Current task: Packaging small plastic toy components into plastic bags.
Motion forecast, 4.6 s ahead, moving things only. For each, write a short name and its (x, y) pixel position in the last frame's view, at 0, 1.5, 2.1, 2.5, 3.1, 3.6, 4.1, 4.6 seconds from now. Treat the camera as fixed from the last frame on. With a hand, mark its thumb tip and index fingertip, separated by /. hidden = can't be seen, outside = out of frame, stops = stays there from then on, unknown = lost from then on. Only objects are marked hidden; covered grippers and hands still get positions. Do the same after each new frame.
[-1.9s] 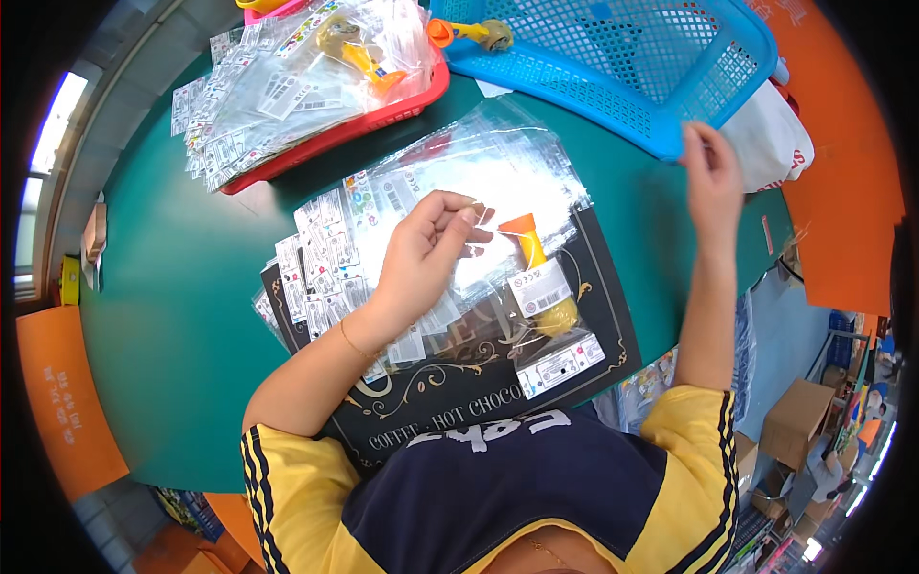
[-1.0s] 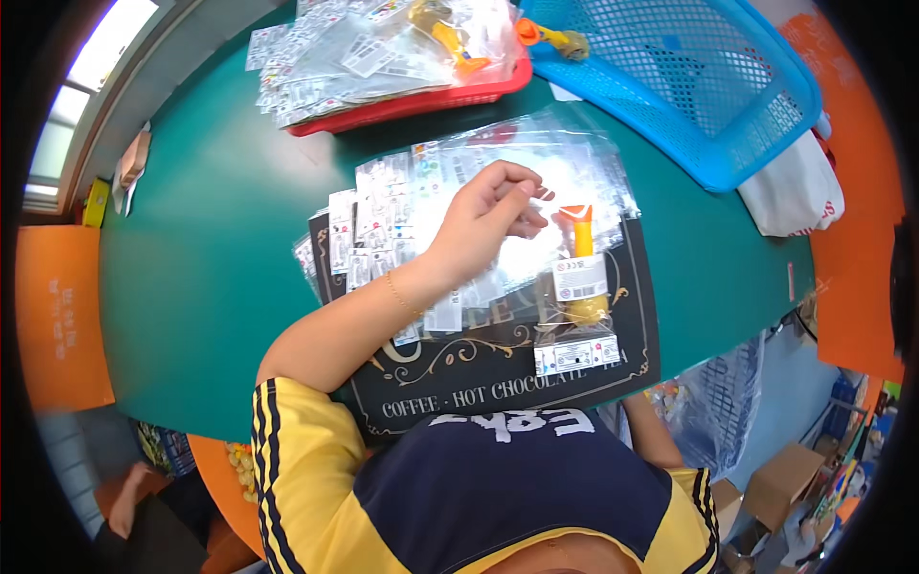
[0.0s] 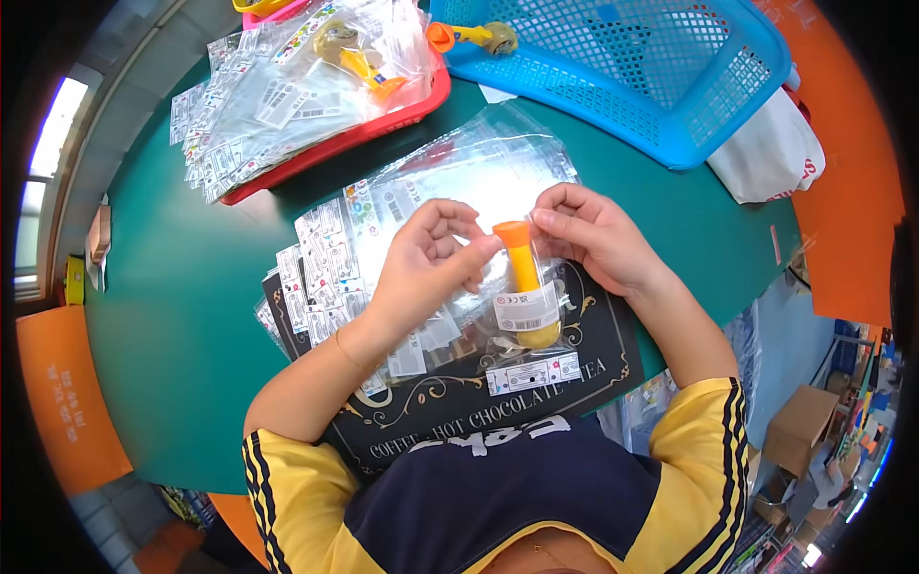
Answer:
left hand: (479, 236)/(477, 223) (485, 249)/(481, 231) (471, 230)/(466, 233) (477, 243)/(481, 217) (488, 243)/(490, 236) (476, 236)/(483, 223) (463, 250)/(478, 252) (468, 245)/(475, 254)
right hand: (543, 214)/(538, 215) (534, 235)/(527, 230) (540, 221)/(537, 217) (537, 225)/(521, 216) (534, 229)/(526, 230) (541, 220)/(527, 221) (556, 227)/(554, 240) (572, 223)/(564, 241)

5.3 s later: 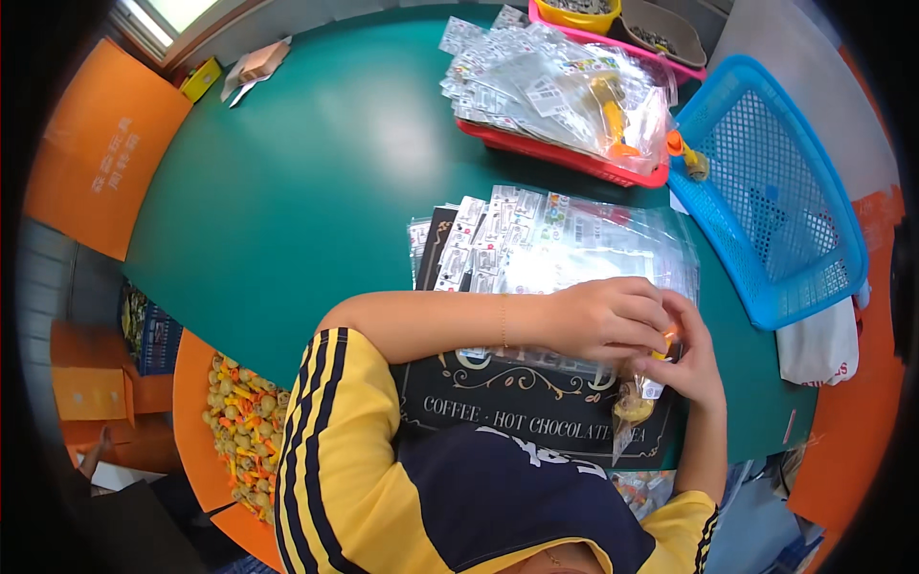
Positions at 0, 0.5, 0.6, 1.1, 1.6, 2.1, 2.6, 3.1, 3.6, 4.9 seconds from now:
black mat with coffee lettering: (543, 352) (543, 352) (543, 352) (543, 352) (543, 352) (563, 353) (605, 395) (586, 382) (599, 382) (513, 395)
left hand: (643, 353)/(663, 346) (530, 183)/(542, 151) (448, 187)/(456, 152) (379, 330)/(379, 285) (489, 429)/(514, 388) (592, 463)/(650, 422) (604, 455)/(647, 401) (589, 468)/(632, 433) (613, 372)/(628, 363) (504, 297)/(525, 280)
right hand: (643, 363)/(655, 307) (675, 504)/(678, 489) (661, 489)/(669, 477) (609, 485)/(614, 470) (683, 451)/(692, 415) (707, 416)/(691, 391) (700, 388)/(695, 376) (727, 419)/(717, 402) (720, 400)/(711, 377) (557, 450)/(554, 399)

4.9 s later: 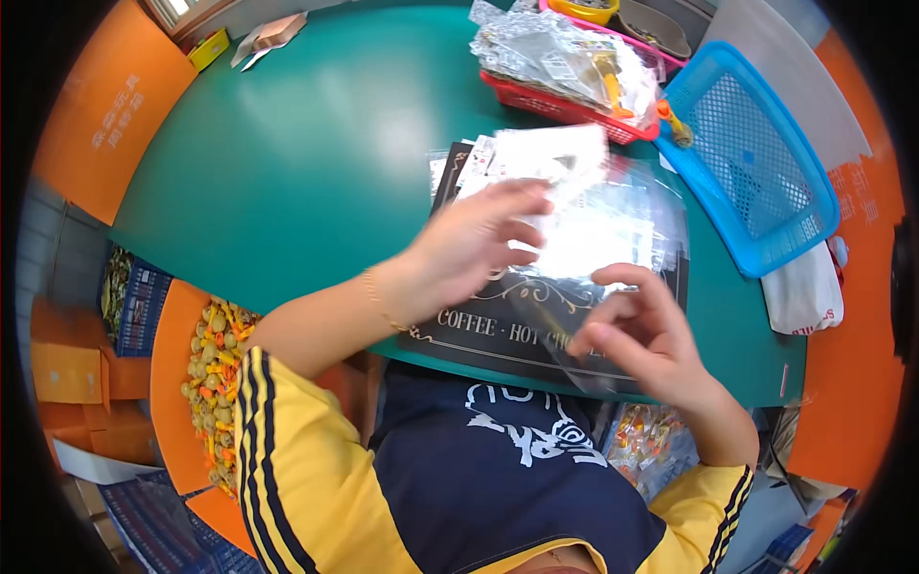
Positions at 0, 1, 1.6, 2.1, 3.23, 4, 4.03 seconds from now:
yellow toy with round head and orange base: (675, 125) (675, 125) (675, 125) (675, 125) (671, 123) (649, 210) (647, 214)
black mat with coffee lettering: (553, 280) (530, 249) (542, 245) (542, 259) (575, 280) stops
stack of clear printed plastic bags: (582, 222) (578, 202) (584, 190) (573, 203) (600, 203) stops
clear plastic bag with white header: (553, 237) (361, 209) (460, 223) (446, 224) hidden hidden hidden
left hand: (539, 193)/(551, 192) (349, 184)/(366, 178) (445, 191)/(453, 178) (445, 180)/(423, 118) (573, 276)/(590, 234) (588, 239)/(601, 232) (586, 241)/(598, 232)
right hand: (600, 336)/(592, 282) (448, 274)/(475, 264) (514, 258)/(534, 253) (435, 281)/(459, 270) (664, 132)/(672, 120) (649, 213)/(635, 210) (648, 215)/(634, 212)

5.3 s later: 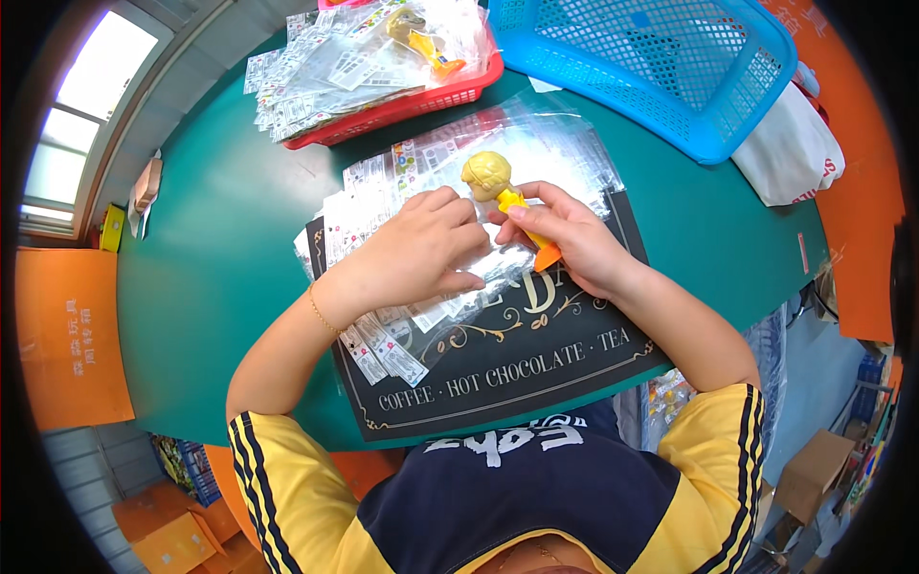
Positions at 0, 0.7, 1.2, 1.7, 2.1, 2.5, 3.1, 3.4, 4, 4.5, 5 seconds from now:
yellow toy with round head and orange base: (513, 205) (511, 210) (535, 263) (535, 280) (523, 288) (523, 286) (528, 292) (527, 284) (505, 332) (483, 305) (502, 327)
clear plastic bag with barcode label: hidden hidden (439, 363) (450, 357) (436, 363) (449, 367) (446, 367) (457, 372) (448, 383) (443, 370) (454, 395)
clear plastic bag with barcode label: (435, 311) (441, 317) (482, 343) (483, 352) stops
left hand: (475, 281)/(478, 246) (456, 275)/(462, 261) (477, 326)/(485, 309) (477, 342)/(496, 329) (468, 317)/(452, 263) (467, 330)/(479, 292) (460, 334)/(473, 326) (467, 338)/(474, 326) (491, 338)/(493, 309) (477, 306)/(475, 271) (463, 303)/(479, 261)
right hand: (519, 208)/(503, 196) (517, 213)/(503, 203) (551, 277)/(530, 248) (555, 300)/(540, 274) (547, 307)/(532, 282) (543, 304)/(527, 282) (547, 297)/(538, 290) (554, 297)/(538, 276) (543, 331)/(521, 316) (533, 317)/(515, 308) (540, 335)/(518, 322)

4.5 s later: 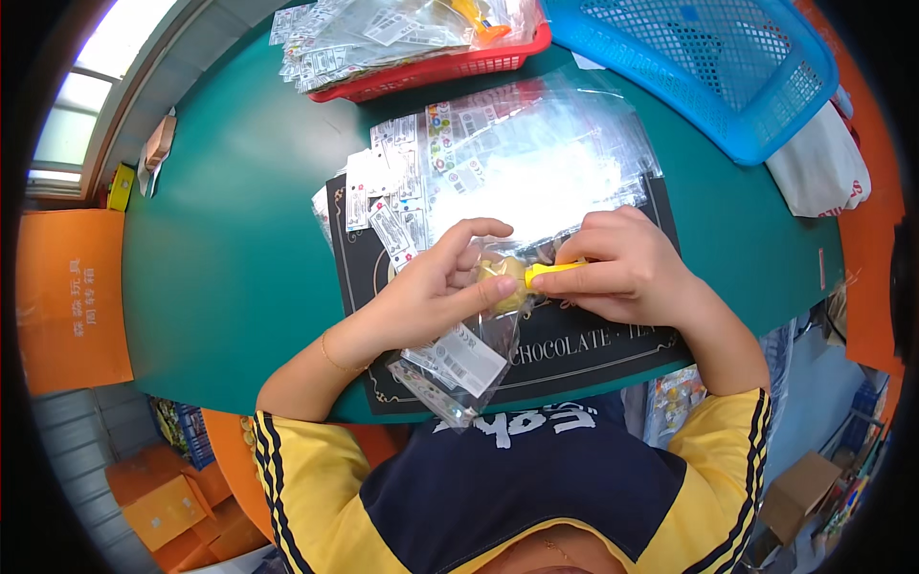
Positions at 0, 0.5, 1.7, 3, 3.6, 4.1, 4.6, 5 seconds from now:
yellow toy with round head and orange base: (534, 277) (547, 303) (538, 297) (550, 307) (529, 285) (507, 285) (466, 335) (499, 343)
clear plastic bag with barcode label: (467, 344) (475, 372) (476, 353) (483, 357) (474, 342) (477, 325) (470, 333) (492, 336)
left hand: (510, 280)/(508, 243) (495, 275)/(513, 233) (483, 319)/(504, 309) (523, 294)/(530, 282) (500, 245)/(507, 249) (479, 220)/(488, 226) (467, 217)/(476, 218) (486, 236)/(504, 223)
right hand: (566, 297)/(550, 286) (572, 317)/(553, 301) (541, 275)/(535, 269) (545, 274)/(555, 267) (548, 287)/(538, 226) (552, 254)/(545, 217) (523, 289)/(499, 228) (534, 249)/(525, 213)

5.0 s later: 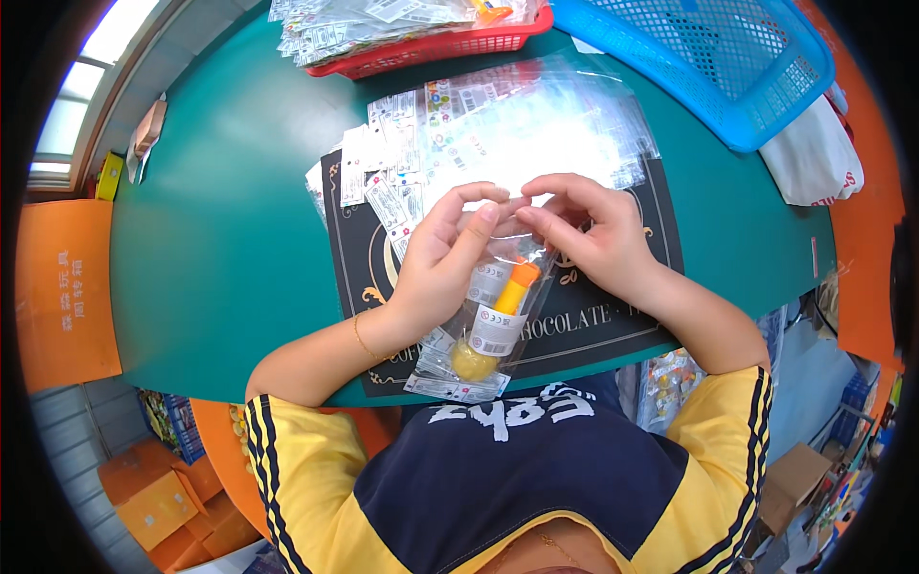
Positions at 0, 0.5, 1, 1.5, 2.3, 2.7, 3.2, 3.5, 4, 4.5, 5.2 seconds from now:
yellow toy with round head and orange base: (498, 319) (505, 333) (527, 285) (510, 273) (506, 279) (501, 281) (514, 271) (515, 268) stops
clear plastic bag with barcode label: (491, 311) (496, 327) (525, 291) (508, 280) (504, 290) (501, 288) (521, 282) (520, 281) (528, 286) (522, 278) (527, 279)
left hand: (485, 208)/(503, 197) (511, 240)/(523, 220) (469, 195)/(496, 183) (442, 172)/(467, 166) (435, 186)/(458, 172) (440, 188)/(458, 171) (473, 211)/(479, 209) (475, 211)/(478, 209) (484, 217)/(492, 203) (472, 205)/(477, 197) (473, 205)/(477, 200)
right hand: (533, 223)/(524, 188) (542, 231)/(537, 217) (657, 125)/(656, 119) (645, 382)/(650, 374) (642, 304)/(639, 306) (529, 205)/(528, 203) (539, 205)/(540, 193) (533, 213)/(536, 206) (536, 214)/(531, 207) (541, 204)/(537, 202) (539, 207)/(528, 199)

